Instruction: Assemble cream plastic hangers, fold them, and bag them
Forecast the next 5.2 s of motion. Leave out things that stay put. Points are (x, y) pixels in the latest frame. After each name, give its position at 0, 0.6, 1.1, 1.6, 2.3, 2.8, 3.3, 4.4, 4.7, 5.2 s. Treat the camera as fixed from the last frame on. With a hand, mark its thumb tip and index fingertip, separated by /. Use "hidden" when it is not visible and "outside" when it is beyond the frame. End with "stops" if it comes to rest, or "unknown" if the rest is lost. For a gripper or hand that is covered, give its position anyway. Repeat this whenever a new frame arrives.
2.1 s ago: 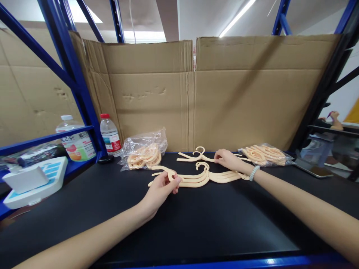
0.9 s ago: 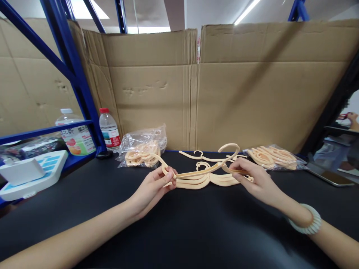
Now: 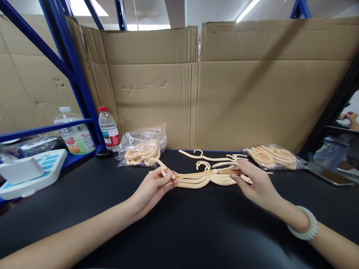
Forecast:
cream plastic folding hanger: (217, 171) (214, 173) (212, 177) (212, 164) (210, 177) (212, 181) stops
cream hanger end piece: (164, 168) (162, 168) (159, 169) (157, 168) (155, 190) (158, 184) (156, 186) stops
cream hanger end piece: (237, 156) (237, 156) (237, 156) (237, 156) (237, 156) (237, 156) (237, 156) (229, 153) (227, 146) (194, 185)
left hand: (175, 174)/(172, 177) (174, 175)/(169, 178) (171, 177)/(165, 177) (172, 172)/(165, 173) (187, 217)/(192, 225) (184, 209)/(191, 213) (185, 212)/(193, 217) (187, 216)/(191, 221) (188, 216)/(193, 222) (193, 193)/(195, 186)
right hand: (233, 174)/(229, 174) (232, 175)/(228, 176) (230, 180)/(226, 180) (229, 178)/(224, 177) (232, 189)/(231, 191) (236, 187)/(235, 188) (238, 172)/(237, 174) (225, 154)/(225, 153) (230, 144)/(226, 144) (203, 185)/(202, 185)

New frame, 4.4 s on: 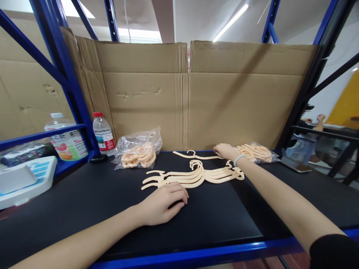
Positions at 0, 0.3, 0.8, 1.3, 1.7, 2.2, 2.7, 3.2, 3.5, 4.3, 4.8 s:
cream plastic folding hanger: (194, 157) (194, 157) (194, 157) (194, 157) (194, 151) (210, 158) (212, 162) (209, 167) (207, 171) (206, 158) (209, 154)
cream hanger end piece: (218, 152) (215, 145) (188, 176) (167, 175) (160, 167) (157, 164) (163, 164) (164, 166) (159, 167) (155, 166) (158, 164)
left hand: (184, 204)/(187, 208) (184, 204)/(189, 208) (188, 184)/(190, 180) (183, 178)/(178, 184) (176, 172)/(173, 175) (170, 167)/(167, 171) (174, 169)/(169, 174) (174, 171)/(170, 175) (172, 174)/(165, 176) (170, 170)/(162, 171) (189, 204)/(194, 209)
right hand: (214, 153)/(214, 152) (217, 144)/(215, 144) (196, 177)/(195, 177) (206, 157)/(203, 155) (205, 155)/(206, 156) (219, 163)/(215, 162) (221, 165)/(217, 163) (222, 168)/(217, 168) (219, 171)/(213, 172) (218, 170)/(213, 168) (218, 168)/(215, 166)

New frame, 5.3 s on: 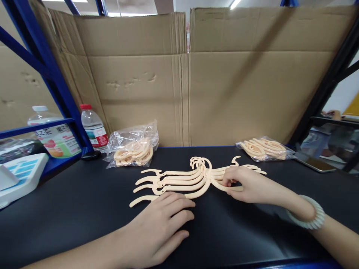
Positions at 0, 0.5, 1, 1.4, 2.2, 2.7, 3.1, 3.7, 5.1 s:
cream plastic folding hanger: (206, 178) (207, 178) (207, 173) (204, 161) stops
cream plastic folding hanger: (210, 179) (209, 182) (208, 176) (205, 164) (203, 161) stops
cream hanger end piece: (151, 187) (151, 185) (153, 177) (157, 165) (158, 162) (159, 162) (161, 158) (159, 162) (163, 159)
cream hanger end piece: (147, 199) (148, 188) (151, 181) (155, 168) (157, 164) (158, 163) (160, 158) (157, 164) (161, 161)
bunch of cream plastic hangers: (204, 173) (205, 172) (205, 167) (203, 157) (201, 155) (202, 154) (202, 152) (203, 155) (203, 155)
left hand: (185, 232)/(201, 225) (185, 222)/(195, 202) (190, 215)/(189, 180) (191, 191)/(188, 166) unknown
right hand: (233, 189)/(230, 191) (222, 189)/(215, 171) (212, 179)/(212, 163) (208, 166)/(209, 154) (207, 165)/(207, 152) (208, 164)/(205, 153) (210, 166)/(204, 163) (212, 163)/(209, 166) (214, 167)/(217, 154)

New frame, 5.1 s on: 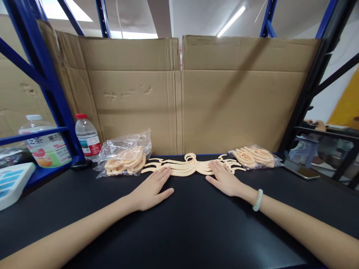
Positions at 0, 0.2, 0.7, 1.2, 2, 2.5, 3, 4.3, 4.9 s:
cream plastic folding hanger: (196, 170) (196, 170) (196, 170) (196, 170) (196, 170) (196, 170) (196, 170) (196, 170) (195, 160)
left hand: (172, 190)/(172, 171) (172, 192)/(181, 176) (175, 206)/(188, 198) stops
right hand: (206, 176)/(209, 163) (207, 178)/(209, 163) (216, 178)/(211, 176) (217, 184)/(212, 181) (215, 185)/(210, 182) (216, 185)/(210, 182) (216, 185)/(210, 182) (219, 174)/(218, 176) (216, 171)/(217, 171)

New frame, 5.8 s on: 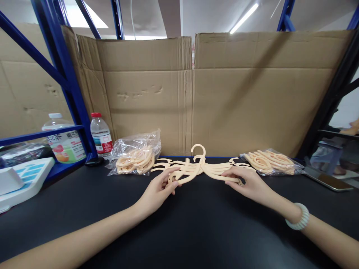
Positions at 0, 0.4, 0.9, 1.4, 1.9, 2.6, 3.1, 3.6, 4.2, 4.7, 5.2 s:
cream plastic folding hanger: (202, 164) (201, 165) (199, 163) (201, 184) (202, 207) (199, 199) (200, 199) (197, 199) (197, 201) (198, 205) (196, 199)
cream hanger end piece: (176, 173) (176, 177) (175, 176) (171, 175) (187, 183) (191, 181) (194, 182) (189, 180) (192, 182) (195, 188) (193, 184)
left hand: (180, 182)/(180, 169) (179, 179)/(181, 175) (179, 179)/(180, 175) (179, 176)/(176, 171) (193, 188)/(189, 185) (193, 188)/(198, 174) (193, 192)/(199, 177) (193, 186)/(197, 176) (194, 190)/(189, 191) (185, 203)/(197, 196) (182, 204)/(194, 193)
right hand: (227, 180)/(223, 178) (230, 174)/(231, 174) (230, 173)/(225, 166) (227, 174)/(221, 168) (212, 194)/(211, 194) (211, 209)/(196, 191) (211, 210)/(196, 191) (211, 222)/(199, 197) (210, 215)/(197, 194) (211, 204)/(200, 185) (213, 207)/(202, 200)

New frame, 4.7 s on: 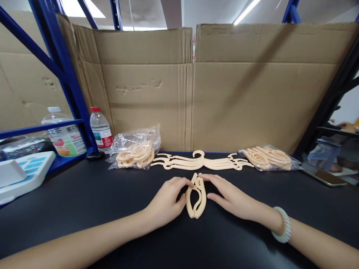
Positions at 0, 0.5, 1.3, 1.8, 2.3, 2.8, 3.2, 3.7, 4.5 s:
cream plastic folding hanger: (196, 197) (195, 192) (191, 191) (190, 191) stops
cream hanger end piece: (194, 182) (192, 178) (189, 178) (188, 178) stops
left hand: (184, 195)/(196, 189) (181, 197)/(193, 186) (178, 193)/(189, 186) (175, 189)/(181, 189) (176, 189)/(181, 189) (175, 188)/(185, 184) (175, 189)/(186, 185) (174, 189)/(186, 184) (172, 182)/(180, 180)
right hand: (209, 197)/(198, 179) (210, 199)/(201, 193) (212, 203)/(196, 192) (212, 203)/(197, 192) (213, 206)/(197, 191) (212, 209)/(197, 190) (213, 208)/(197, 190) (213, 210)/(197, 190) (230, 170)/(223, 166)

